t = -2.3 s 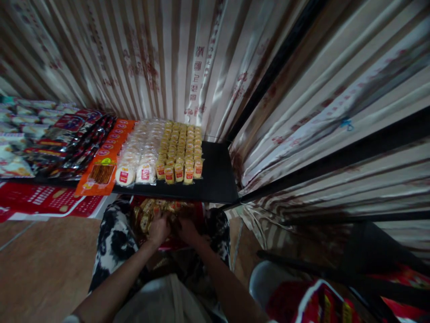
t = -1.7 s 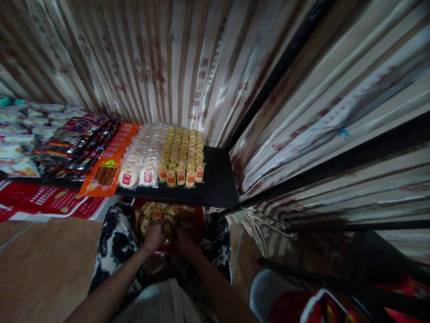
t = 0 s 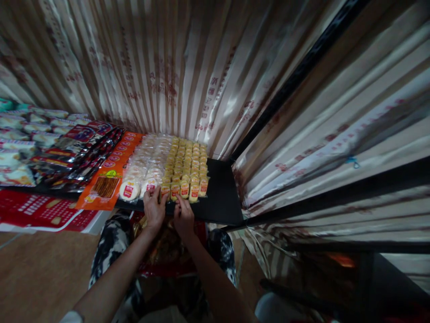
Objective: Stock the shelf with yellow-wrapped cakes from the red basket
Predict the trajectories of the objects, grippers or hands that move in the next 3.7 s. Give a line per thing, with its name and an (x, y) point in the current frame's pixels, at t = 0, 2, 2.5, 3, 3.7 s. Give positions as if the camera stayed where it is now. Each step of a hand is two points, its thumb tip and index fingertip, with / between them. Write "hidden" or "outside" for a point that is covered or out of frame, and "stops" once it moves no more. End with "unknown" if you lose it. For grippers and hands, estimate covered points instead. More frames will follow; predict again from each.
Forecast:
yellow-wrapped cake: hidden hidden hidden (172, 232) (195, 200)
left hand: (165, 193)/(160, 186) (165, 246)/(164, 244) (163, 242)/(167, 239) unknown
right hand: (179, 205)/(176, 195) (169, 244)/(167, 232) (174, 238)/(177, 224) (180, 243)/(177, 229) (199, 209)/(200, 199)

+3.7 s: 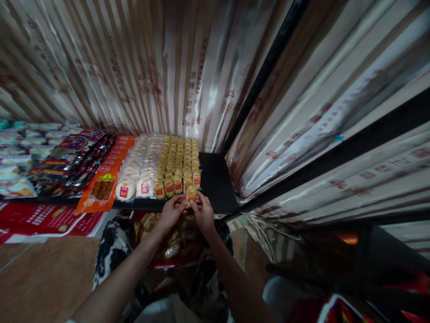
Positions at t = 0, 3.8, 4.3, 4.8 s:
yellow-wrapped cake: (191, 194) (201, 149) stops
yellow-wrapped cake: hidden hidden (177, 225) (192, 209)

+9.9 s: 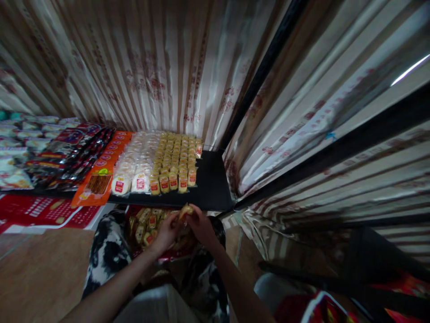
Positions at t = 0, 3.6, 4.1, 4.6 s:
yellow-wrapped cake: (185, 212) (199, 153) stops
left hand: (183, 219)/(184, 214) (177, 227)/(181, 224) unknown
right hand: (189, 216)/(188, 205) (183, 225)/(176, 218) (180, 228)/(176, 222) (185, 220)/(179, 215)

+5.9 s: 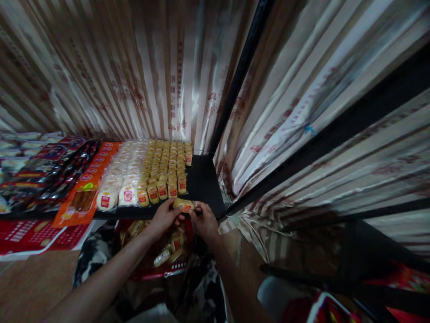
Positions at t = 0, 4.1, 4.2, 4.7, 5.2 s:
yellow-wrapped cake: (184, 205) (188, 160) stops
yellow-wrapped cake: hidden (176, 224) (178, 222) (201, 188) (191, 166)
left hand: (184, 208)/(183, 205) (176, 228)/(176, 224) (176, 227)/(176, 223) (195, 200)/(193, 194) (197, 177)/(195, 171)
right hand: (191, 209)/(192, 204) (181, 222)/(182, 211) (182, 220)/(184, 209) (201, 192)/(204, 184) (192, 170)/(191, 164)

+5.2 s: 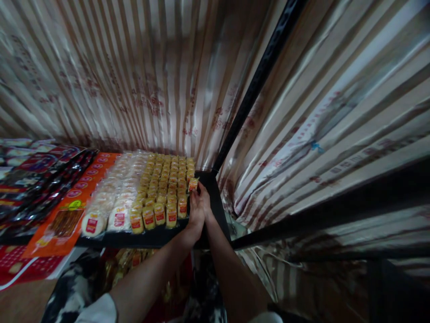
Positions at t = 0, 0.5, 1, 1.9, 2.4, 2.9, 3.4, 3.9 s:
yellow-wrapped cake: hidden hidden hidden hidden hidden (175, 265) (186, 238) (200, 220)
left hand: (199, 199)/(197, 191) (195, 196)/(191, 189) (195, 196)/(192, 189) (182, 249)/(188, 240) (164, 294)/(169, 284) unknown
right hand: (194, 190)/(193, 182) (192, 187)/(192, 180) (192, 187)/(192, 181) (190, 235)/(184, 229) unknown

